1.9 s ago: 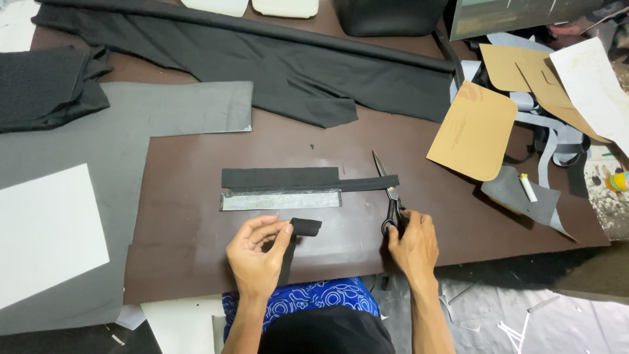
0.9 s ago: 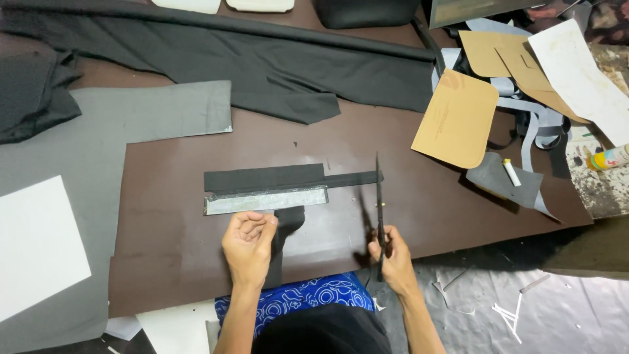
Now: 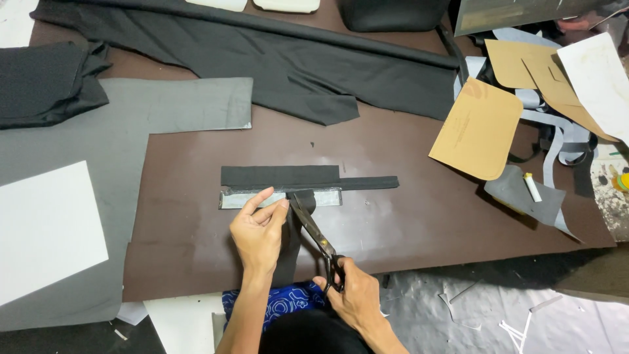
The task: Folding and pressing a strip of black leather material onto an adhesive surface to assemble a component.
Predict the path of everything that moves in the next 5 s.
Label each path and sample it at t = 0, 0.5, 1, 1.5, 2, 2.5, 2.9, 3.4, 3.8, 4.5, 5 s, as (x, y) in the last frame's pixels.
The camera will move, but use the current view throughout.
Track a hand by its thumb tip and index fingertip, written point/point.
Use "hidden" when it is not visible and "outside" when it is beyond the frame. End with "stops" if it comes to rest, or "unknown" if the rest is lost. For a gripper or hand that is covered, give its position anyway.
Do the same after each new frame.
black leather strip: (292, 234) (293, 236) (294, 238) (293, 239) (291, 241) (293, 247) (294, 247) (291, 249) (285, 251) stops
black-handled scissors: (323, 244) (322, 244) (321, 246) (318, 248) (316, 248) (314, 247) (312, 248) (312, 249) (313, 252) stops
left hand: (285, 203)/(272, 189) (290, 205)/(278, 192) (294, 207)/(289, 199) (291, 207)/(276, 189) (290, 208)/(287, 201) (298, 215)/(294, 207) (296, 216)/(277, 188) (296, 212)/(289, 198) (291, 212)/(282, 198) stops
right hand: (316, 279)/(337, 268) (315, 280)/(333, 271) (313, 282)/(332, 278) (308, 285)/(328, 281) (306, 286)/(327, 283) (312, 290)/(314, 285) (312, 290)/(313, 287) (311, 290)/(315, 288) (315, 295)/(318, 291) (314, 293)/(322, 294) (314, 293)/(324, 294)

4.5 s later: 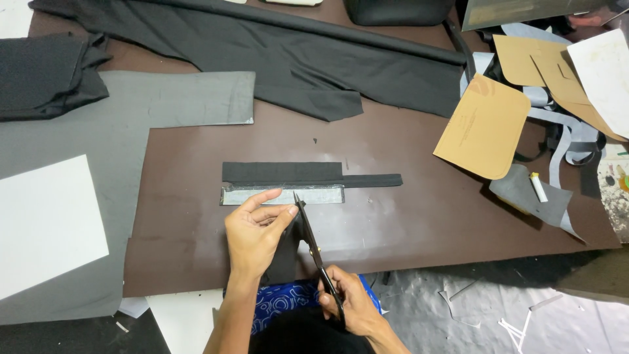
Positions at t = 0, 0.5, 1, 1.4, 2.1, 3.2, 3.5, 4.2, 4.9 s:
black leather strip: (285, 251) (286, 251) (285, 251) (283, 251) (285, 253) (312, 272) (319, 276) (322, 253) (325, 261)
black-handled scissors: (316, 253) (316, 253) (317, 253) (316, 252) (321, 254) (398, 200) stops
left hand: (293, 208)/(282, 193) (293, 208)/(283, 194) (293, 209)/(284, 193) (293, 210)/(285, 195) (299, 213)/(291, 197) (295, 245)/(294, 223) (303, 247)/(304, 226) (300, 244)/(317, 238) (314, 252)/(310, 233)
right hand: (316, 292)/(324, 292) (316, 292)/(326, 293) (319, 295)/(328, 293) (316, 293)/(329, 294) (315, 291)/(333, 297) (306, 260)/(304, 260) (327, 264)/(305, 256) (327, 252)/(338, 225) (335, 246)/(350, 221)

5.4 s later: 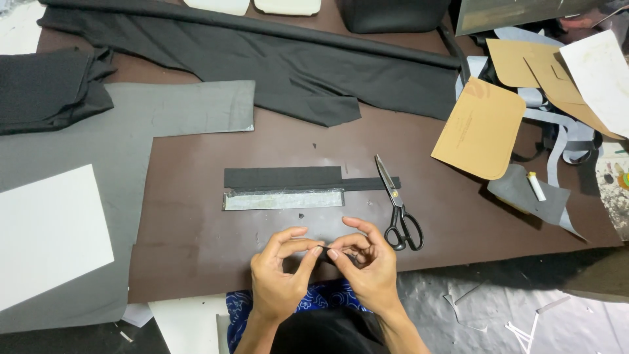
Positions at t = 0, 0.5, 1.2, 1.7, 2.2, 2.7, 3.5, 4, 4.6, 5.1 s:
black leather strip: (325, 262) (327, 264) (322, 265) (328, 268) (330, 269) (274, 274) (335, 247) (301, 242) (298, 236) (298, 236)
black-handled scissors: (396, 200) (396, 200) (396, 200) (396, 200) (396, 200) (396, 200) (396, 200) (396, 200) (383, 165) (425, 182)
left hand: (318, 248)/(307, 232) (328, 251)/(308, 224) (311, 254)/(301, 225) (316, 265)/(323, 272) (317, 281)/(321, 275) (259, 264)/(261, 261) (315, 276)/(318, 262) (258, 251)/(257, 256) (243, 209)/(242, 198) (258, 203)/(257, 191)
right hand: (331, 252)/(343, 222) (332, 247)/(345, 223) (327, 254)/(326, 252) (336, 274)/(339, 263) (328, 301)/(327, 283) (319, 233)/(297, 225) (372, 220)/(373, 223) (358, 217)/(366, 204) (378, 191)/(384, 174) (387, 176)/(388, 168)

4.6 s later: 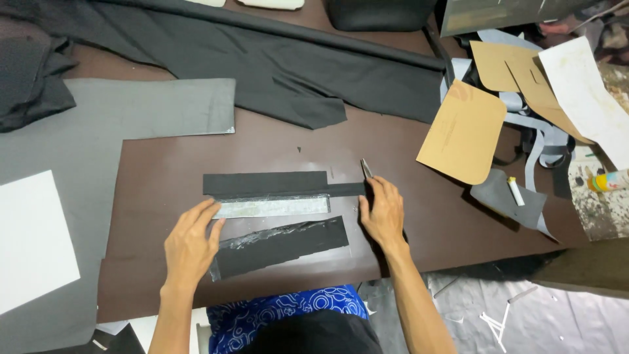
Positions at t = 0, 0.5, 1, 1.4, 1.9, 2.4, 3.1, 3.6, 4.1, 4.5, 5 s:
black leather strip: (281, 247) (281, 247) (281, 247) (281, 247) (273, 247) (272, 246) (282, 245) (297, 235) stops
black-handled scissors: (369, 174) (409, 192) stops
black and silver zipper panel: (275, 194) (275, 191) (280, 194) (281, 165) stops
left hand: (222, 220)/(220, 208) (238, 213)/(236, 199) (214, 189)/(198, 174) (236, 179)/(229, 163) (318, 227)/(320, 224) (311, 225)/(317, 225) (313, 223)/(323, 220) (320, 212)/(329, 210) (319, 213)/(327, 211) (313, 219)/(321, 216) (309, 221)/(316, 218)
right hand: (363, 198)/(368, 181) (372, 183)/(373, 174) (361, 194)/(359, 187) (356, 180)/(355, 165) (342, 229)/(336, 219) (338, 230)/(333, 220) (347, 227)/(338, 217) (359, 215)/(347, 205) (358, 210)/(342, 198) stops

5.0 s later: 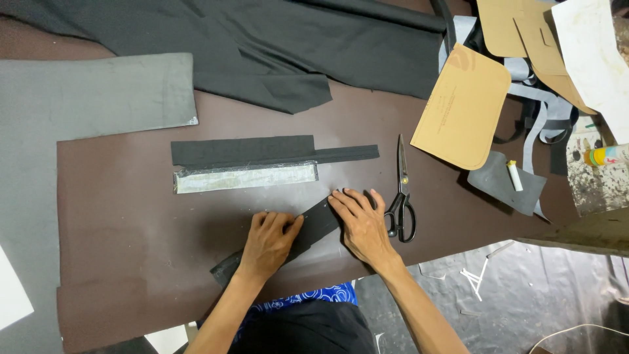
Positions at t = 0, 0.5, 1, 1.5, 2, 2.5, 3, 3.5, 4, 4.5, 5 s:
black leather strip: (280, 240) (280, 241) (280, 240) (280, 240) (280, 241) (280, 240) (280, 240) (281, 241) (282, 242) (282, 241) (295, 232)
left hand: (293, 224)/(301, 220) (293, 224)/(301, 221) (293, 225)/(301, 221) (293, 225)/(300, 221) (292, 224)/(300, 220) (292, 225)/(300, 220) (289, 223)/(301, 219) (282, 230)/(291, 227) (277, 235)/(287, 231) (278, 237)/(287, 231) (287, 222)/(299, 217)
right hand: (348, 210)/(329, 199) (346, 212)/(325, 202) (344, 214)/(326, 204) (340, 216)/(321, 204) (336, 216)/(316, 205) (331, 217)/(314, 209) (321, 221)/(304, 213) (325, 219)/(307, 211) (329, 216)/(310, 208) (319, 221)/(302, 214) (338, 207)/(318, 197)

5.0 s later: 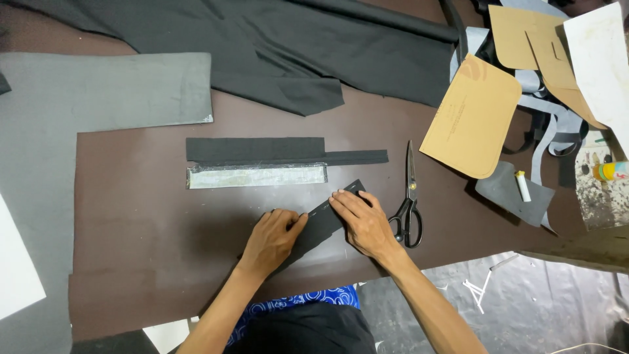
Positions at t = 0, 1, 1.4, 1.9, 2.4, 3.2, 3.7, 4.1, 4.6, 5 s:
black leather strip: (303, 233) (303, 234) (303, 235) (302, 235) (298, 237) (298, 238) (297, 238) (297, 239) stops
left hand: (296, 223)/(308, 218) (293, 232)/(302, 226) (291, 232)/(301, 225) (290, 232)/(301, 226) (280, 237)/(291, 230) (269, 247)/(279, 241) stops
right hand: (347, 210)/(328, 199) (341, 209)/(325, 201) (339, 212)/(321, 204) (326, 221)/(309, 215) (324, 221)/(308, 216) (327, 218)/(311, 215) (321, 223)/(305, 219) (316, 228)/(299, 223) (315, 229)/(297, 224) (301, 236)/(287, 231)

